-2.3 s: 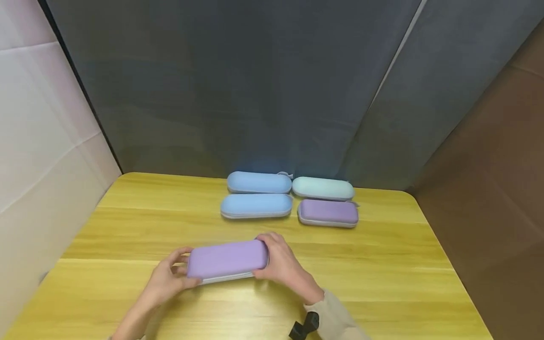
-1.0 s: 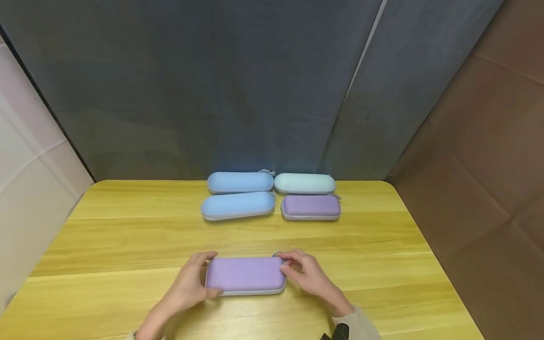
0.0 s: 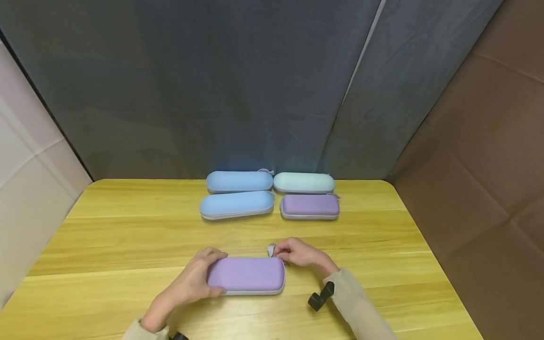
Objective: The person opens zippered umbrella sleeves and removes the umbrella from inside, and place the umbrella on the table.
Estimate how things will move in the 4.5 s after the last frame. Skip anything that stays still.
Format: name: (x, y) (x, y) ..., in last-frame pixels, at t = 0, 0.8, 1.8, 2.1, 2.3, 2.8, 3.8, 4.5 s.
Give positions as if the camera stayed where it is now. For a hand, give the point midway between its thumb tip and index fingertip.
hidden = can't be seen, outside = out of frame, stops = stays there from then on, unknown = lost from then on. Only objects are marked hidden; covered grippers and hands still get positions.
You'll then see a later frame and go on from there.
left hand: (216, 271) (217, 271) (216, 273) (216, 275) (216, 278) (219, 286) (230, 289) (235, 259)
right hand: (265, 257) (270, 257) (279, 278) (278, 280) (277, 278) (266, 279) (255, 281) (254, 275)

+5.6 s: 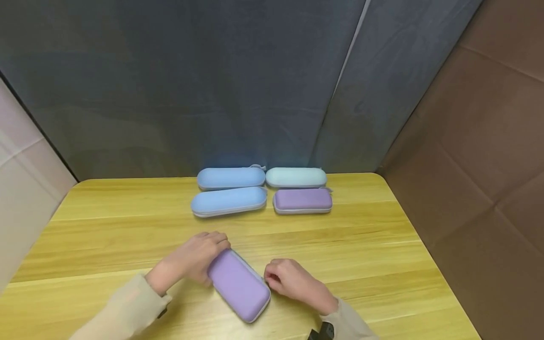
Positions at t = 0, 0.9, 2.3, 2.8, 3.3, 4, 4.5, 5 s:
purple zippered umbrella case: (237, 283) (239, 276) (239, 269) (239, 270) (238, 269) (235, 272) (236, 270) (241, 272)
left hand: (209, 263) (206, 272) (207, 273) (207, 275) (207, 274) (194, 275) (196, 266) (206, 248)
right hand: (255, 278) (270, 278) (246, 293) (224, 299) (222, 299) (256, 261) (256, 265) (256, 280)

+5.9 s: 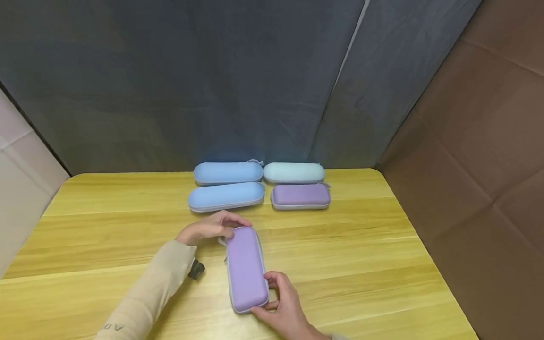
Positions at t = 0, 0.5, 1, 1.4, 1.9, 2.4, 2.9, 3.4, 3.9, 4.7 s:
purple zippered umbrella case: (246, 268) (247, 269) (245, 270) (243, 270) (236, 273) (236, 273) (236, 273) (237, 273) (230, 273) (127, 288)
folded lilac umbrella: hidden hidden hidden (255, 276) (244, 270) (245, 271) (245, 271) (245, 269) (251, 266) (329, 255)
left hand: (230, 229) (233, 230) (238, 245) (228, 242) (211, 249) (211, 250) (211, 250) (210, 249) (203, 251) (91, 269)
right hand: (246, 290) (257, 268) (259, 253) (246, 252) (230, 253) (227, 255) (225, 254) (228, 253) (239, 248) (319, 240)

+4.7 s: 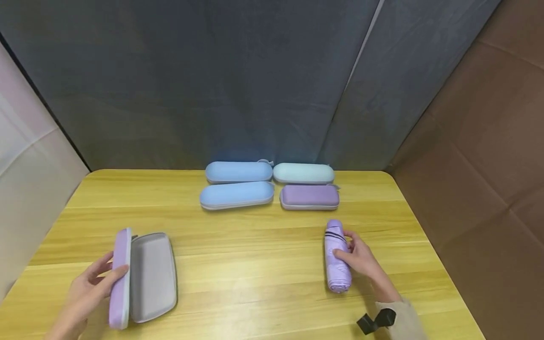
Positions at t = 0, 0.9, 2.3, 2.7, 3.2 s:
purple zippered umbrella case: (142, 279) (70, 289) (61, 290) stops
folded lilac umbrella: (337, 256) (379, 262) stops
left hand: (109, 259) (63, 263) (119, 230) (163, 202) (192, 194)
right hand: (327, 241) (365, 247) (319, 215) (276, 202) (254, 190)

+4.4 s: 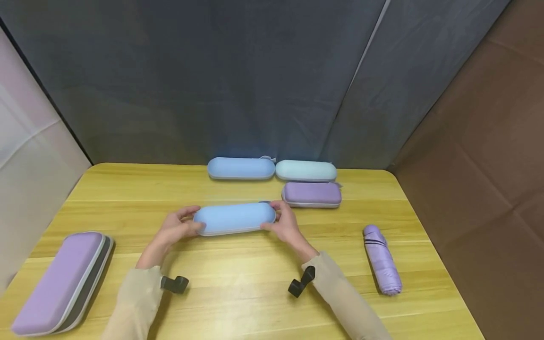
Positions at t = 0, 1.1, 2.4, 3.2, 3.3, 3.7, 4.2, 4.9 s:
blue zippered umbrella case: (235, 218) (237, 236) stops
left hand: (192, 215) (202, 228) (208, 233) (208, 234) (208, 234) (208, 234) (208, 235) (208, 242)
right hand: (255, 214) (260, 224) (259, 220) (262, 220) (263, 221) (269, 225) (273, 230) (266, 237)

